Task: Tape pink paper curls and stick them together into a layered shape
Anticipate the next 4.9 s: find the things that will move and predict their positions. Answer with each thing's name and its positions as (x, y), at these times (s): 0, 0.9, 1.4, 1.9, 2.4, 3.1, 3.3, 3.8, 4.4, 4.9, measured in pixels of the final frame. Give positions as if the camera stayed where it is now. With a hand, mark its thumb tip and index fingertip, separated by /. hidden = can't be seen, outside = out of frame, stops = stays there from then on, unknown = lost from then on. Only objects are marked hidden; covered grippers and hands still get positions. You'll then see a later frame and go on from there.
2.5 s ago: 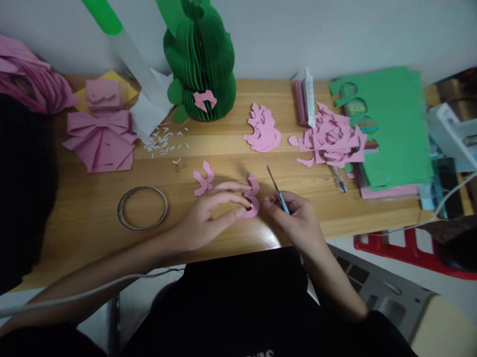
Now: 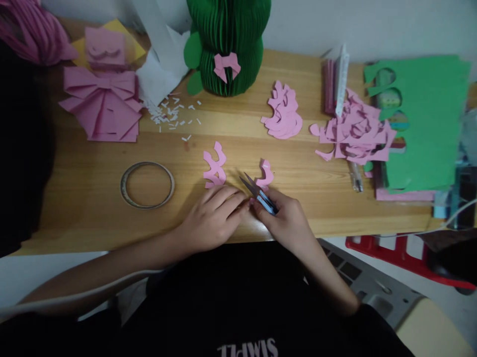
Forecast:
blue-handled thread snips: (259, 194) (270, 192) (310, 183) stops
pink wavy paper curl: (212, 171) (212, 171) (212, 171) (211, 174) (214, 175) (216, 174) (217, 175) (223, 181) (225, 181) (229, 182)
left hand: (241, 211)/(251, 206) (243, 207)/(248, 206) (254, 204)/(253, 205) (202, 197)/(203, 190) (211, 195)/(209, 188) (212, 195)/(211, 192) (214, 198)/(214, 196) (224, 203)/(225, 199) (225, 203)/(227, 199) (161, 201)/(166, 198)
right hand: (255, 206)/(254, 206) (265, 202)/(267, 204) (306, 187)/(308, 183) stops

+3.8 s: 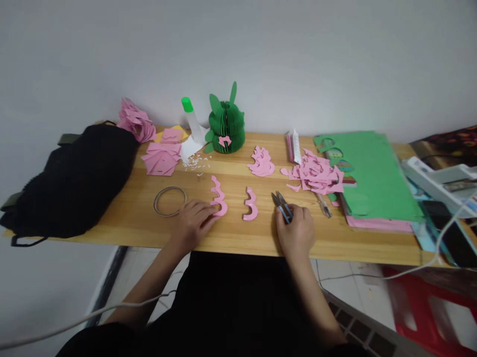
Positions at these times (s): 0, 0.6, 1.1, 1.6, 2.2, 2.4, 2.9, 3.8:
thin roll of tape: (170, 200) (170, 200) (171, 200) (180, 200) (176, 198) (176, 198) (189, 202) (203, 212)
pink wavy paper curl: (219, 201) (221, 202) (224, 203) (224, 203) (218, 206) (217, 206) (203, 195) (203, 195)
left hand: (217, 214)/(219, 213) (218, 215)/(221, 214) (176, 210)/(179, 211) (184, 212)/(188, 212) (177, 210)/(181, 209) (176, 209)/(180, 208) (189, 217)/(191, 215) (209, 229)/(211, 208)
right hand: (280, 209)/(286, 207) (280, 209)/(286, 207) (281, 208)/(287, 207) (279, 205)/(287, 202) (217, 203)/(216, 200) (217, 203)/(216, 200) (207, 200)/(197, 192) (210, 213)/(210, 210)

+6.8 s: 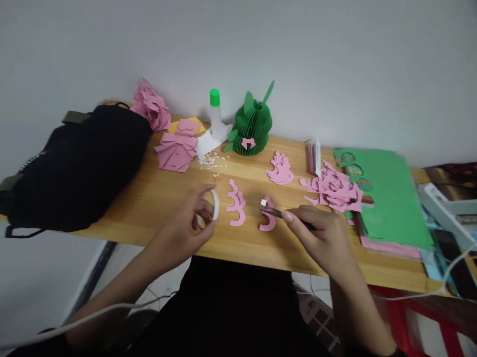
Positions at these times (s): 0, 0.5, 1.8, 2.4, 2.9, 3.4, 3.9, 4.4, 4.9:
blue-handled thread snips: (283, 215) (274, 228) (273, 231) stops
thin roll of tape: (209, 207) (180, 199) stops
small white piece of tape: (264, 202) (252, 215) (267, 208) stops
left hand: (212, 220)/(215, 190) (245, 213)/(246, 219) (269, 211)/(263, 214) (268, 212)/(262, 216) (267, 214)/(264, 215) (267, 213)/(263, 213) stops
right hand: (282, 213)/(278, 224) (271, 228)/(275, 220) (281, 227)/(270, 245) (281, 226)/(270, 246) stops

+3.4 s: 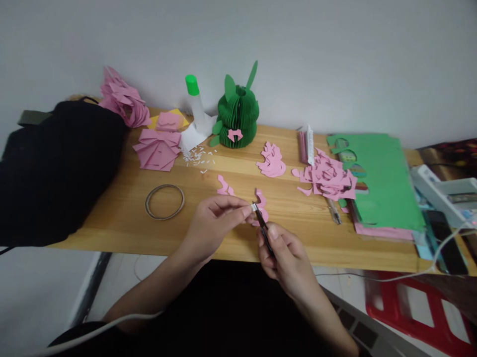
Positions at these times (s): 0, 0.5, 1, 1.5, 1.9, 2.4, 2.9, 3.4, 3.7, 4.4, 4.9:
blue-handled thread snips: (264, 229) (264, 229) (264, 229) (263, 229) (264, 229) (267, 238) (266, 240) (268, 244) (269, 244) (274, 197) (263, 189)
small white piece of tape: (254, 207) (254, 207) (253, 207) (253, 207) (254, 210) (245, 196) hidden hidden hidden (243, 179) (237, 188)
left hand: (254, 211)/(250, 212) (254, 212)/(249, 212) (253, 211)/(248, 211) (255, 211)/(247, 211) (259, 213)/(249, 214) (243, 218)/(246, 205) (249, 224)/(261, 218) (243, 226)/(257, 228) (244, 226)/(255, 228) (241, 207)/(245, 184) (232, 216)/(239, 191)
right hand: (270, 227)/(261, 247) (269, 226)/(261, 248) (270, 225)/(261, 247) (269, 226)/(262, 248) (267, 228)/(263, 252) (262, 248)/(268, 248) (264, 253)/(267, 244) (268, 253)/(273, 245) (269, 250)/(275, 240) (259, 205)/(255, 212) (246, 195)/(250, 206)

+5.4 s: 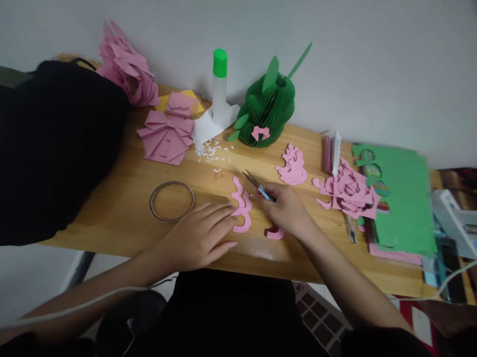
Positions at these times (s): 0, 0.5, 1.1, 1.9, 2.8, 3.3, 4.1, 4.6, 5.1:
blue-handled thread snips: (259, 187) (255, 190) (250, 191) (248, 189) (252, 187) (281, 203) (326, 249) (327, 261) (319, 253)
small white piece of tape: hidden hidden hidden hidden hidden (255, 209) (296, 254) (318, 242) (324, 242)
left hand: (233, 240)/(239, 222) (244, 246)/(240, 220) (246, 242)/(243, 216) (245, 241)/(242, 214) (246, 240)/(243, 210) (242, 216)/(255, 216) (292, 255)/(291, 258) (319, 249)/(312, 250) (324, 245)/(317, 251)
right hand: (255, 197)/(260, 206) (250, 197)/(253, 207) (246, 197)/(248, 206) (245, 198)/(247, 205) (246, 194)/(248, 199) (264, 208)/(269, 221) (300, 255)/(299, 258) (347, 283)/(306, 274) (328, 269)/(302, 276)

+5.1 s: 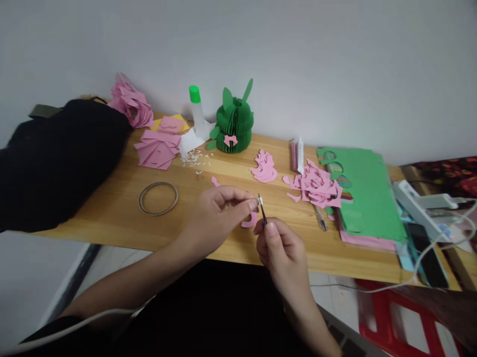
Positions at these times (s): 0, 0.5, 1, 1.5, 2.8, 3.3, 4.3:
blue-handled thread snips: (264, 216) (264, 216) (265, 221) (266, 240) (226, 213) (221, 215) (218, 216)
small white piece of tape: (259, 201) (259, 201) (257, 207) (249, 221) hidden hidden hidden
left hand: (258, 202)/(257, 210) (258, 203)/(257, 212) (257, 209)/(253, 212) (246, 221)/(254, 215) (200, 217)/(203, 208) (195, 235)/(206, 232) (196, 241)/(207, 233)
right hand: (265, 223)/(256, 240) (264, 222)/(259, 241) (267, 227)/(261, 244) (261, 247)/(263, 241) (213, 218)/(215, 226) (212, 219)/(213, 226) (213, 221)/(215, 231)

